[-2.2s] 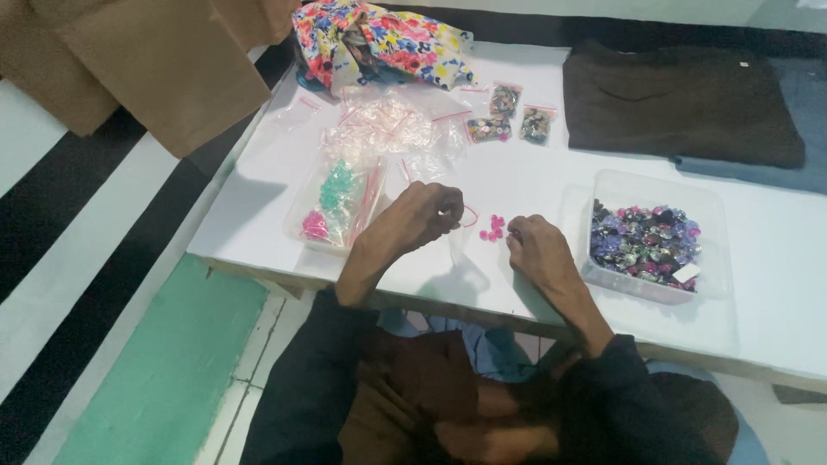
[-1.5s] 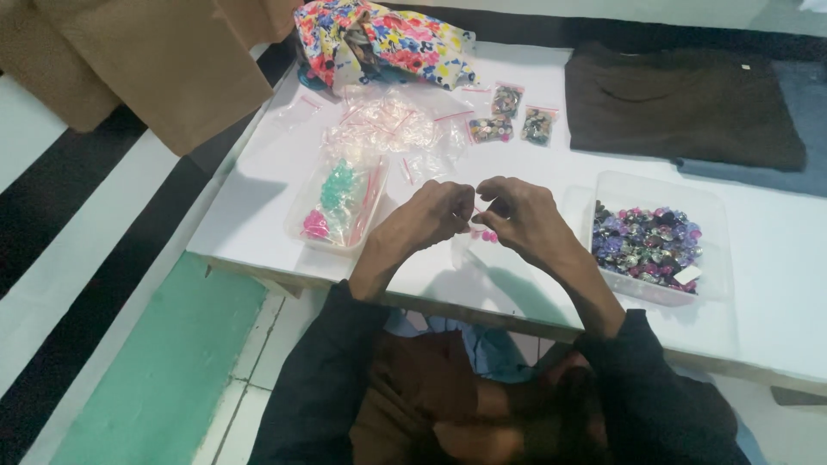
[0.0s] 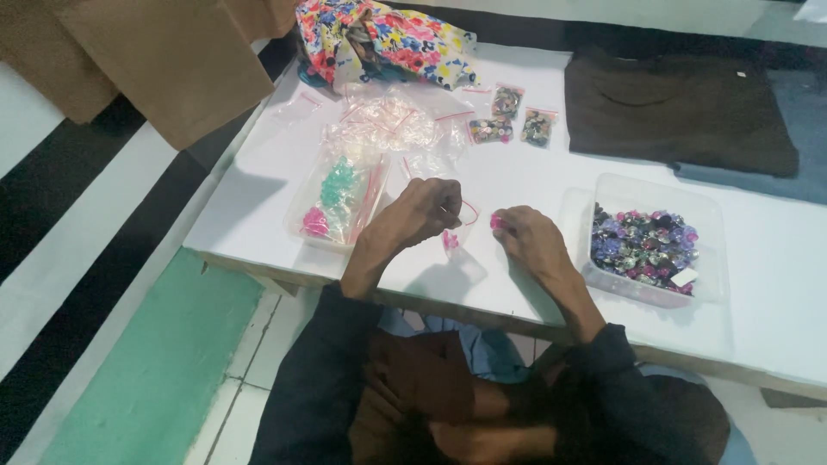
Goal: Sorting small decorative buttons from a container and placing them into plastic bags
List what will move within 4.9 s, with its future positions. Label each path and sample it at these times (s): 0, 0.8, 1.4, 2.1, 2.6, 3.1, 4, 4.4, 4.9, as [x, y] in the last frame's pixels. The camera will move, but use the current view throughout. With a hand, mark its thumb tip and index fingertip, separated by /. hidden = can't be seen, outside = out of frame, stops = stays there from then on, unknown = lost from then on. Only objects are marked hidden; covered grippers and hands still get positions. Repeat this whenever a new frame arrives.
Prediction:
small clear zip bag: [455, 230] [458, 228] [459, 227] [470, 233] [479, 233] [466, 221] [331, 208] stops
bunch of pink buttons: [495, 222] [453, 238] [453, 240] [469, 249] [474, 251] [448, 236] [324, 200] stops
left hand: [453, 218]/[457, 217] [446, 220]/[456, 213] [445, 223]/[456, 214] [468, 231]/[459, 183] [476, 235]/[472, 228] [457, 244]/[450, 219] [314, 187]/[321, 171] [319, 195]/[323, 191] [322, 188]/[323, 178]
right hand: [498, 230]/[497, 216] [494, 202]/[495, 188] [488, 202]/[486, 192] [485, 227]/[476, 200] [495, 202]/[485, 202] [489, 203]/[487, 198] [342, 217]/[348, 217] [340, 213]/[352, 221] [341, 213]/[345, 211]

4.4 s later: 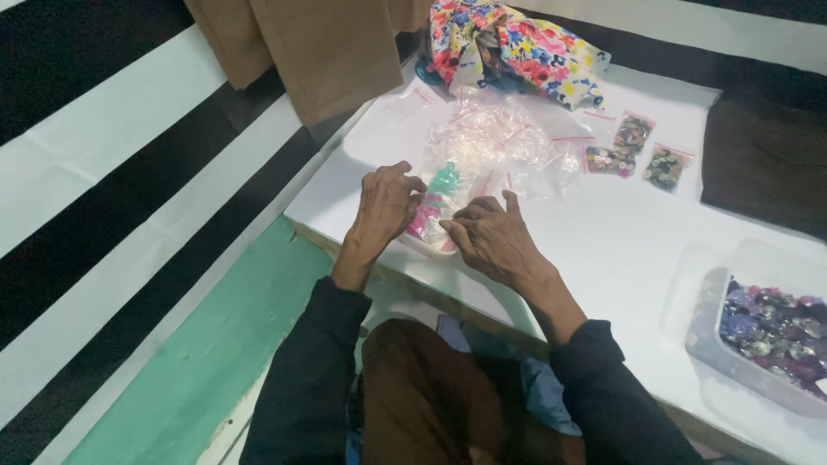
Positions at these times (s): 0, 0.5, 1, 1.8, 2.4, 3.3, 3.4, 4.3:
left hand: [418, 197]/[422, 194] [427, 192]/[429, 183] [477, 176]/[475, 163] [722, 287]/[769, 277] [744, 296]/[765, 284] [736, 289]/[756, 281] [745, 298]/[760, 284] [753, 296]/[761, 293]
right hand: [445, 223]/[449, 231] [444, 223]/[445, 220] [553, 244]/[558, 220] [762, 294]/[758, 292] [794, 286]/[776, 277] [775, 285]/[757, 280] [792, 291]/[763, 283] [795, 301]/[770, 261]

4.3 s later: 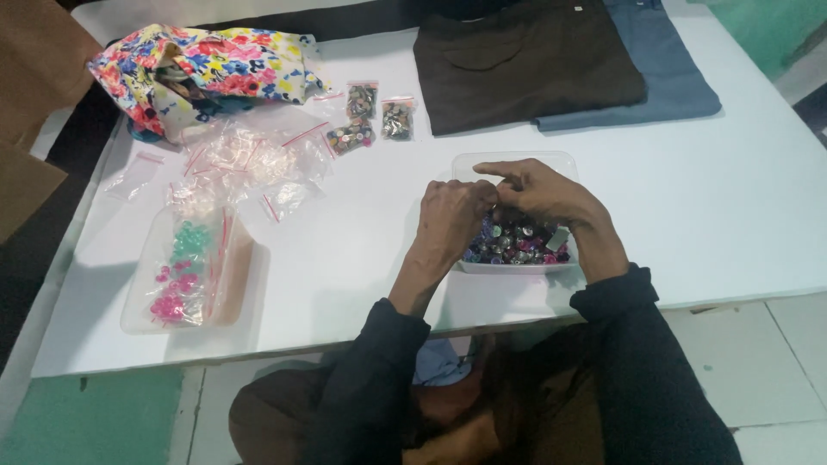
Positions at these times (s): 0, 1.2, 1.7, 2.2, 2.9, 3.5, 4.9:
bunch of pink buttons: hidden hidden hidden hidden [493, 195] [401, 229] [363, 251]
left hand: [482, 204]/[485, 199] [479, 193]/[485, 188] [479, 196]/[484, 193] [478, 198]/[483, 193] [485, 199]/[485, 192] [380, 221]/[376, 217] [355, 260]/[353, 240]
right hand: [503, 194]/[478, 169] [507, 210]/[498, 200] [521, 209]/[517, 195] [522, 203]/[519, 200] [495, 201]/[490, 189] [398, 235]/[395, 224] [353, 265]/[355, 236]

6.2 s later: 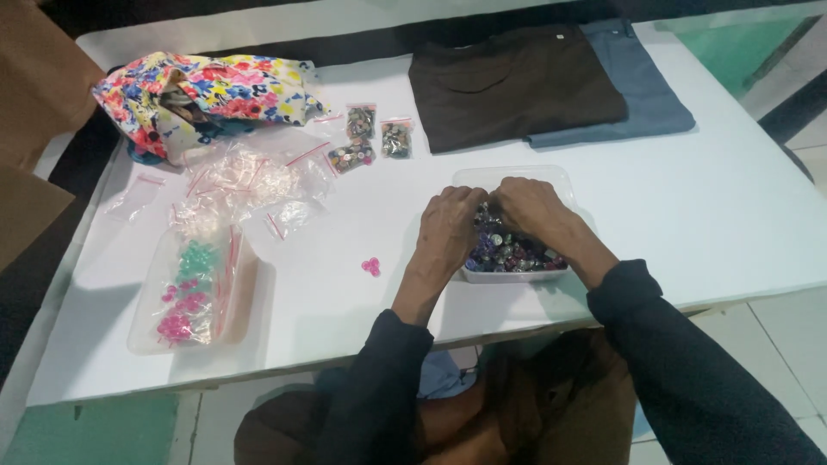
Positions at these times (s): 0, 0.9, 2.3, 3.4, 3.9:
left hand: [464, 215]/[486, 203] [470, 216]/[487, 206] [487, 217]/[480, 181] [472, 218]/[481, 208] [471, 216]/[484, 200]
right hand: [500, 212]/[503, 203] [507, 206]/[508, 203] [491, 201]/[491, 187] [519, 217]/[512, 217] [507, 192]/[501, 190]

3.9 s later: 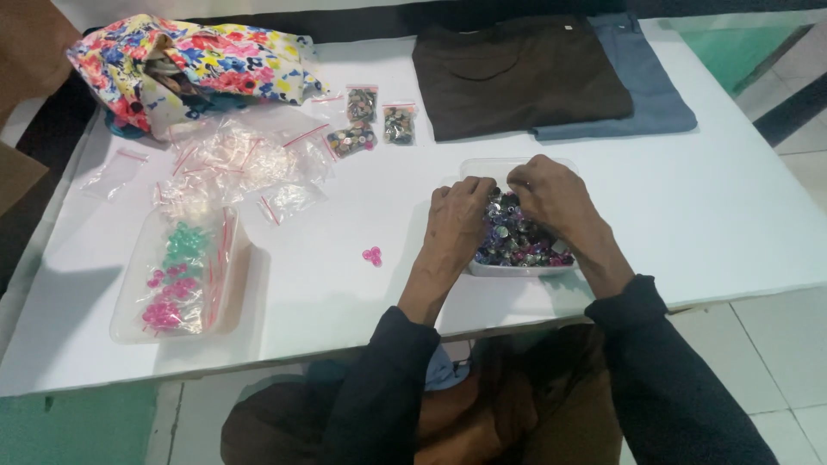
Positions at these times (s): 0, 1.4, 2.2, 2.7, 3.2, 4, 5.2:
bunch of pink buttons: hidden hidden hidden hidden hidden [498, 200] [377, 271]
left hand: [479, 206]/[494, 190] [478, 214]/[493, 196] [487, 203]/[493, 199] [483, 203]/[494, 198] [485, 206]/[494, 197] [491, 207]/[498, 191] [370, 280]/[363, 256]
right hand: [517, 184]/[510, 181] [524, 204]/[527, 196] [506, 196]/[499, 189] [519, 213]/[517, 207] [518, 209]/[515, 197] [499, 197]/[495, 198] [375, 280]/[374, 257]

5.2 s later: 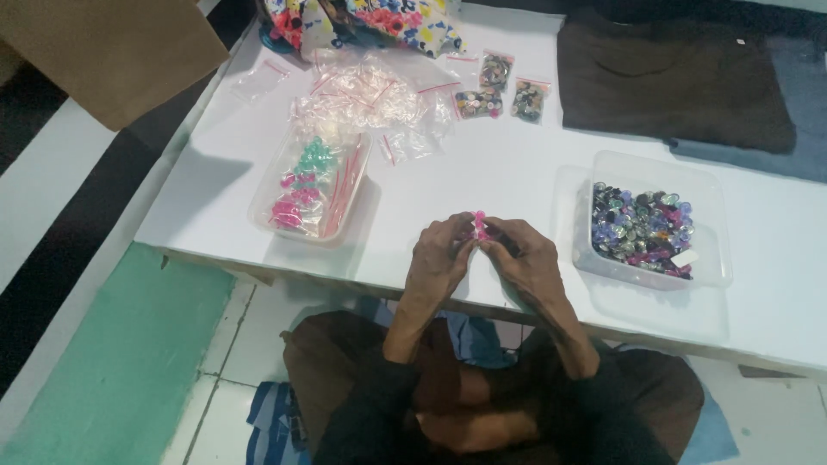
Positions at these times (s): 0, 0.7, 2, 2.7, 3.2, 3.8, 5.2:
left hand: [476, 242]/[477, 217] [475, 241]/[472, 212] [475, 240]/[465, 206] [617, 206]/[639, 197] [635, 207]/[645, 188] [629, 206]/[638, 200] [624, 217]/[624, 207]
right hand: [480, 243]/[485, 221] [481, 247]/[490, 214] [480, 242]/[500, 210] [639, 212]/[642, 211] [662, 184]/[648, 188] [666, 222]/[663, 215] [633, 212]/[640, 197]

